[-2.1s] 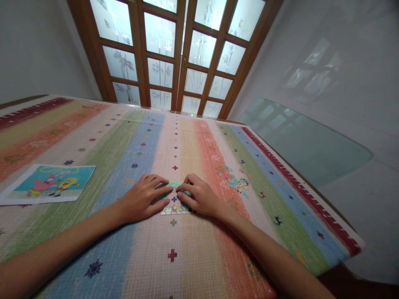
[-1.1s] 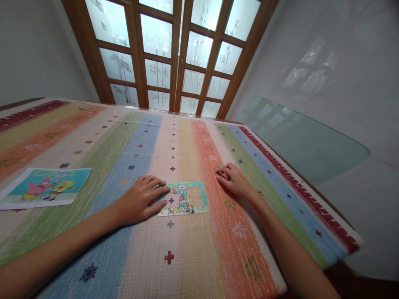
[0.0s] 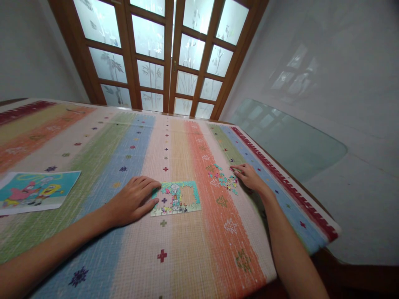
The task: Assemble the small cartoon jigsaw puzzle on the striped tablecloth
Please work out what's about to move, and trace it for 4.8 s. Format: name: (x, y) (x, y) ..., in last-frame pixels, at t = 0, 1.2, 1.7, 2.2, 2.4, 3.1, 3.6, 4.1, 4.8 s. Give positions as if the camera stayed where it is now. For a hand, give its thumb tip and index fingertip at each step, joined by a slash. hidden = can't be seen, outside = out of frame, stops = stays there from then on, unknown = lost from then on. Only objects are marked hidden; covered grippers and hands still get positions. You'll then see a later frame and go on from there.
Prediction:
yellow and teal puzzle piece: hidden (229, 179) (230, 180) (184, 194) (182, 196) (186, 195) (185, 195) stops
right hand: (235, 172)/(230, 168) (229, 183)/(227, 182) (228, 182)/(233, 181) (189, 196)/(183, 198) (186, 199)/(182, 202) (188, 196)/(188, 196) (188, 196)/(188, 196) (186, 196)/(185, 197) (184, 198)/(182, 198)

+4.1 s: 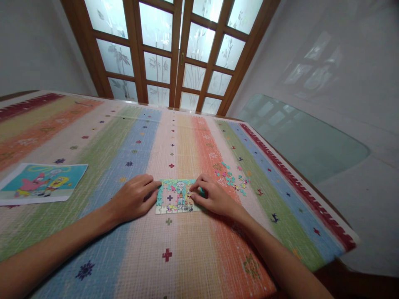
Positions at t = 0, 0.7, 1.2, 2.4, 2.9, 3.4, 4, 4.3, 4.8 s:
brown and white puzzle piece: hidden hidden (240, 190) (236, 188) (208, 193) (189, 198) stops
right hand: (193, 195)/(191, 195) (190, 196)/(188, 196) (202, 188)/(198, 188) (236, 191)/(237, 188) (209, 195)/(210, 194) (192, 200)/(188, 201) (190, 200)/(189, 203) stops

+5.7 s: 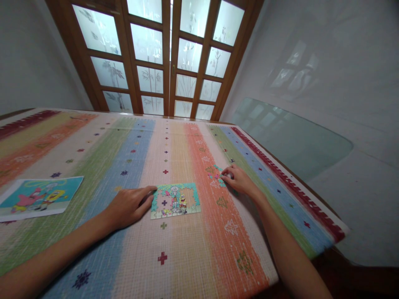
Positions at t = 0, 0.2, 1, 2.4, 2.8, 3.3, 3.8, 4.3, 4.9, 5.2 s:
teal puzzle piece: (221, 176) (222, 176) (202, 190) (206, 190) stops
teal patterned puzzle piece: hidden hidden hidden (236, 179) (233, 177) (233, 178) (224, 176) (190, 198) (188, 204) (187, 202)
right hand: (222, 177)/(221, 177) (221, 176)/(226, 177) (202, 191)/(206, 190) (238, 184)/(236, 183) (234, 181)/(232, 178) (233, 181)/(233, 180) (224, 177)/(225, 176) (193, 202)/(188, 199) (189, 208)/(188, 209) (189, 204)/(187, 206)

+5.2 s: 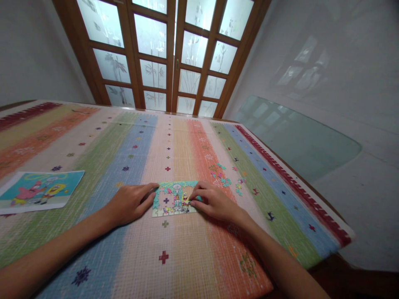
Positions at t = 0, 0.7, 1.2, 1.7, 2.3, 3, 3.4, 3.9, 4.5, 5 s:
teal puzzle piece: (208, 189) (208, 189) (208, 189) (207, 190) (196, 199) (193, 201) stops
right hand: (191, 203)/(189, 205) (191, 204)/(191, 207) (215, 182)/(212, 184) (209, 190)/(210, 191) (200, 202)/(197, 203) (196, 201)/(196, 203) (196, 202)/(197, 204) (197, 200)/(193, 203) (200, 200)/(197, 203) (211, 185)/(209, 186)

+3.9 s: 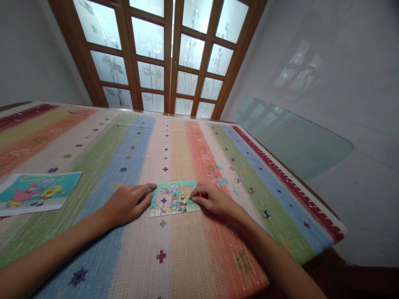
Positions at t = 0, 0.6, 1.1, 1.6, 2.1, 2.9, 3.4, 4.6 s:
yellow and teal puzzle piece: hidden hidden hidden (234, 184) (225, 180) (188, 194) stops
right hand: (194, 200)/(190, 203) (197, 200)/(194, 203) (208, 184)/(206, 186) (235, 186)/(236, 186) (228, 181)/(228, 181) (190, 198)/(187, 195) (188, 194)/(185, 196) (187, 195)/(186, 196)

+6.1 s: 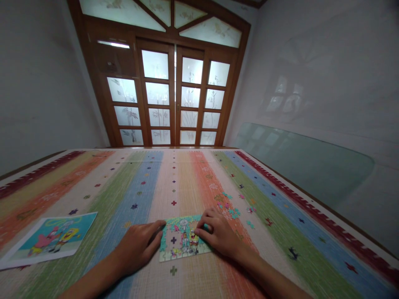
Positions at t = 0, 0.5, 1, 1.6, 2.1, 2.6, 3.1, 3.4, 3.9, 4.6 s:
pink puzzle piece: hidden hidden hidden (229, 206) (229, 206) (229, 206) (229, 206) (227, 207) (225, 207) (179, 240)
right hand: (196, 231)/(198, 234) (195, 231)/(197, 234) (209, 214)/(205, 218) (254, 195)/(247, 196) (261, 201)/(255, 205) (247, 211)/(239, 208) (234, 204)/(232, 203) (227, 208)/(228, 209) (227, 209)/(227, 208) (180, 244)/(178, 241)

